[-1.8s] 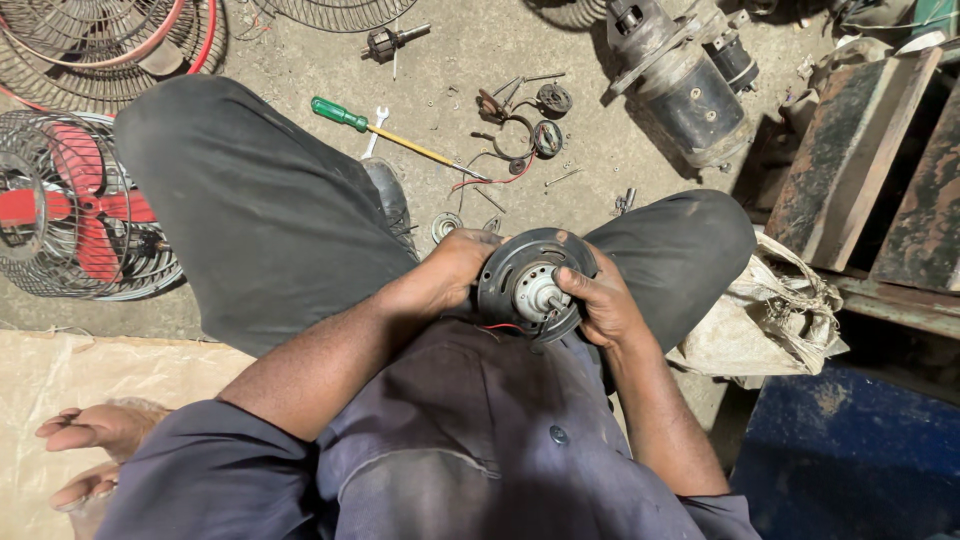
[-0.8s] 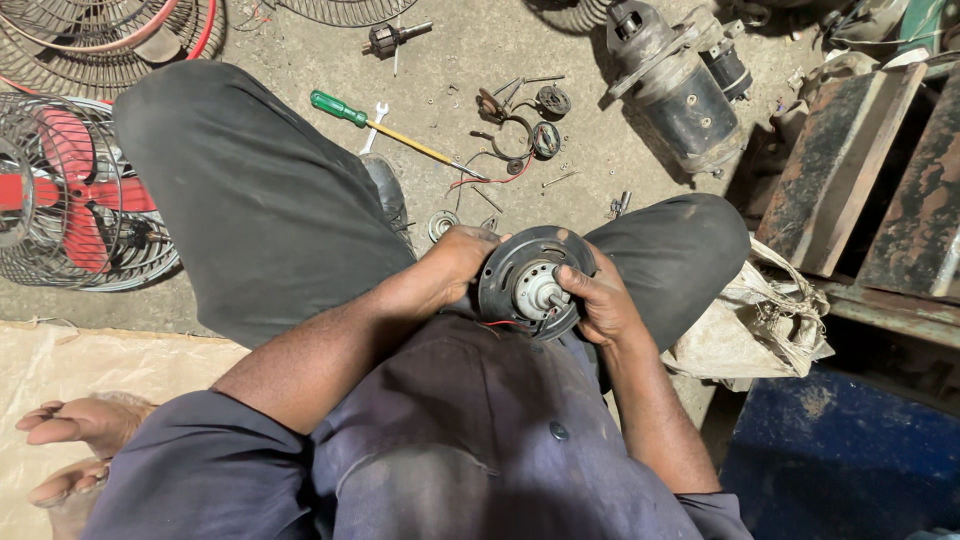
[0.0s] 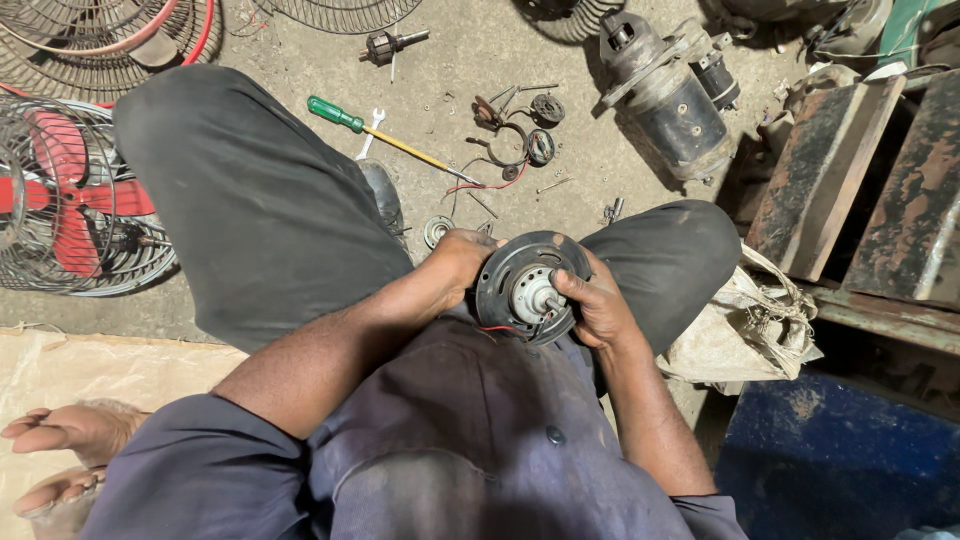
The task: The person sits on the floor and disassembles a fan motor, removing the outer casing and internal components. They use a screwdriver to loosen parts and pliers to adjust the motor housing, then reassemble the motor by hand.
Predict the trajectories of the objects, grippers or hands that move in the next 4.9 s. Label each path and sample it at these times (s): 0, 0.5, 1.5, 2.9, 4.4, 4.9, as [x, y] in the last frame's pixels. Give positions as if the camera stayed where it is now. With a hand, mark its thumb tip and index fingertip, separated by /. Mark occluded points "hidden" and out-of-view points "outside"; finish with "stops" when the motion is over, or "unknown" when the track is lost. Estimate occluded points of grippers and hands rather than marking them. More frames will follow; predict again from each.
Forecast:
black fan motor with round flange: [533, 288] [529, 288] [534, 288] [511, 111] [548, 124] [550, 123]
left hand: [508, 239]/[513, 254] [506, 238]/[510, 253] [500, 230]/[509, 264] [514, 108]/[491, 89] [549, 172]/[513, 74] [551, 164]/[511, 63]
right hand: [558, 275]/[539, 245] [556, 273]/[544, 242] [563, 274]/[550, 243] [555, 159]/[565, 167] [572, 156]/[581, 158] [576, 158]/[589, 145]

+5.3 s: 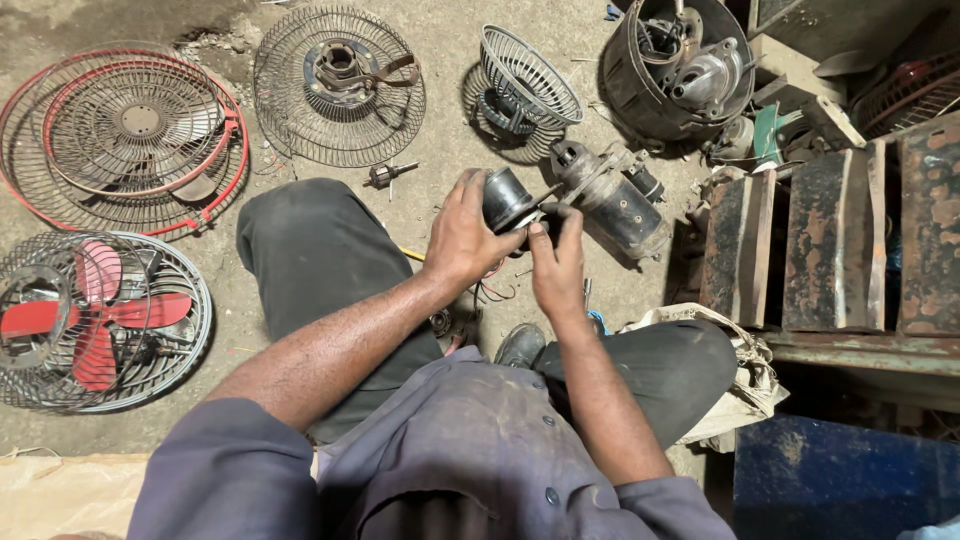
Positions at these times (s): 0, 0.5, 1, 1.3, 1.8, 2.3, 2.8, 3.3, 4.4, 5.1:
black fan motor with round flange: [514, 204] [515, 204] [513, 202] [513, 202] [512, 200] [511, 202] [557, 279] [582, 318] [562, 363] [557, 387]
left hand: [521, 235]/[480, 172] [521, 233]/[478, 167] [522, 230]/[477, 165] [523, 232]/[478, 166] [521, 231]/[478, 166] [518, 234]/[478, 165] [537, 324]/[548, 232] [533, 350]/[551, 265] [579, 376]/[563, 317] [571, 418]/[578, 333]
right hand: [540, 224]/[546, 213] [545, 213]/[548, 208] [543, 218]/[554, 207] [549, 217]/[555, 207] [537, 222]/[542, 220] [534, 219]/[536, 223] [621, 334]/[595, 237] [575, 371]/[615, 286] [582, 380]/[558, 338] [569, 408]/[551, 363]

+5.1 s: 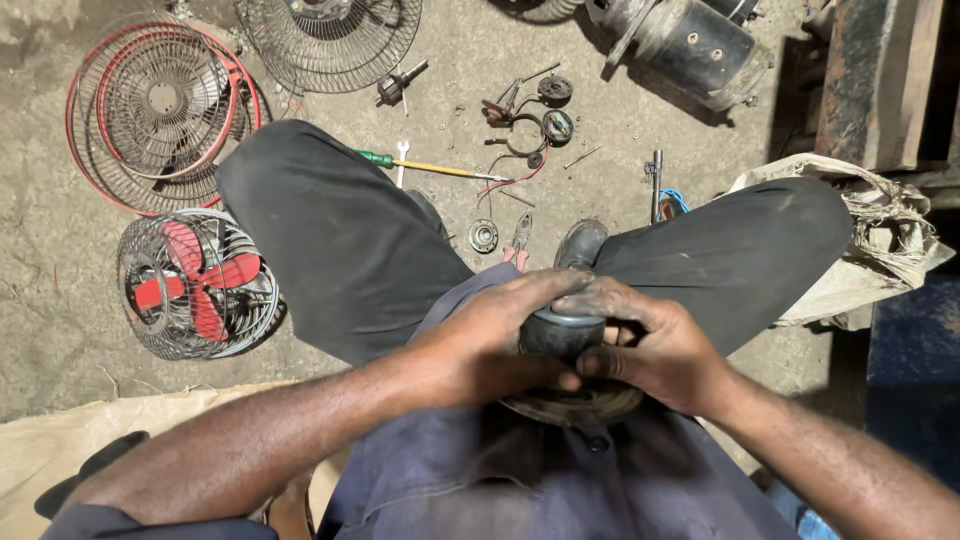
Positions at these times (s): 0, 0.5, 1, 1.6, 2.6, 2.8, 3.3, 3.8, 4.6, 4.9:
black fan motor with round flange: [564, 348] [562, 343] [595, 168] [515, 113] [520, 144] [522, 147] [538, 156] [542, 155] [539, 156] [533, 152]
pink-handled pliers: [519, 243] [519, 243] [519, 243] [519, 243] [617, 186] [612, 196] [353, 250] [364, 263] [568, 175] [561, 233]
left hand: [571, 392]/[587, 280] [568, 368]/[581, 275] [595, 230]/[564, 153] [535, 141]/[504, 72] [524, 183]/[505, 117] [527, 194]/[506, 109] [533, 195]/[527, 101] [535, 192]/[530, 100] [537, 196]/[525, 117] [537, 188]/[517, 80]
right hand: [585, 368]/[565, 313] [580, 349]/[560, 315] [589, 183]/[610, 124] [584, 186]/[587, 203] [649, 207]/[648, 175] [668, 230]/[673, 172] [708, 151]/[675, 110] [719, 153]/[710, 81] [678, 165]/[708, 98] [593, 231]/[602, 203]

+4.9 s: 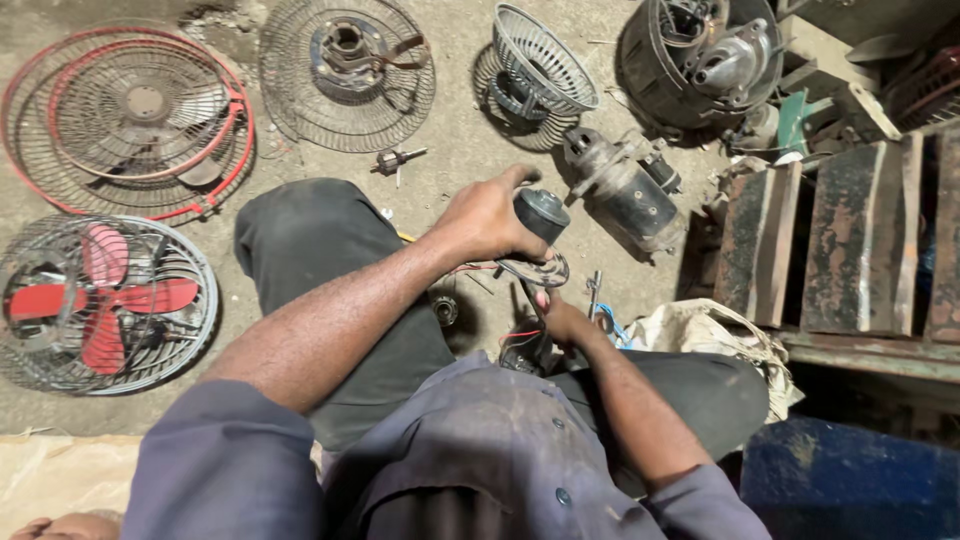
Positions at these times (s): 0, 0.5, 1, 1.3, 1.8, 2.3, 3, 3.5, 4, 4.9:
black fan motor with round flange: [537, 228] [547, 259] [610, 292] [620, 289] [637, 302] [626, 297] [600, 296] [610, 296] [598, 276] [605, 268]
pink-handled pliers: [540, 300] [653, 251] [716, 299] [733, 307] [782, 282] [752, 267] [750, 281] [693, 322] [745, 290] [720, 266]
left hand: [540, 257]/[530, 171] [568, 272]/[542, 220] [591, 331]/[587, 251] [584, 309]/[594, 286] [593, 303]/[656, 244] [602, 309]/[653, 245] [594, 332]/[587, 252] [595, 327]/[607, 249] [589, 309]/[580, 233] [613, 274]/[616, 230]
right hand: [538, 309]/[546, 286] [606, 310]/[623, 244] [619, 334]/[623, 299] [636, 321]/[678, 300] [699, 324]/[710, 298] [658, 304]/[682, 271] [671, 349]/[697, 291] [657, 385]/[650, 320] [668, 343]/[687, 300] [637, 309]/[682, 274]

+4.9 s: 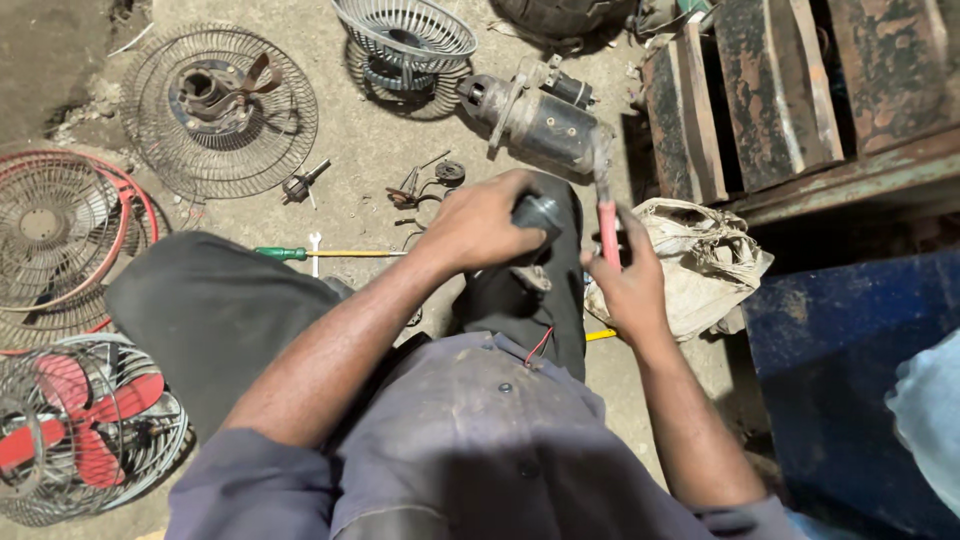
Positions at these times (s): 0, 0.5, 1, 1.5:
black fan motor with round flange: [533, 233] [514, 211] [521, 234] [520, 250]
pink-handled pliers: [606, 213] [573, 303] [562, 298] hidden
left hand: [539, 238]/[532, 189] [524, 187]/[514, 156] [516, 290]/[513, 181] [523, 282]/[513, 202]
right hand: [586, 256]/[618, 205] [557, 310]/[581, 299] [557, 299]/[562, 294] [608, 249]/[614, 233]

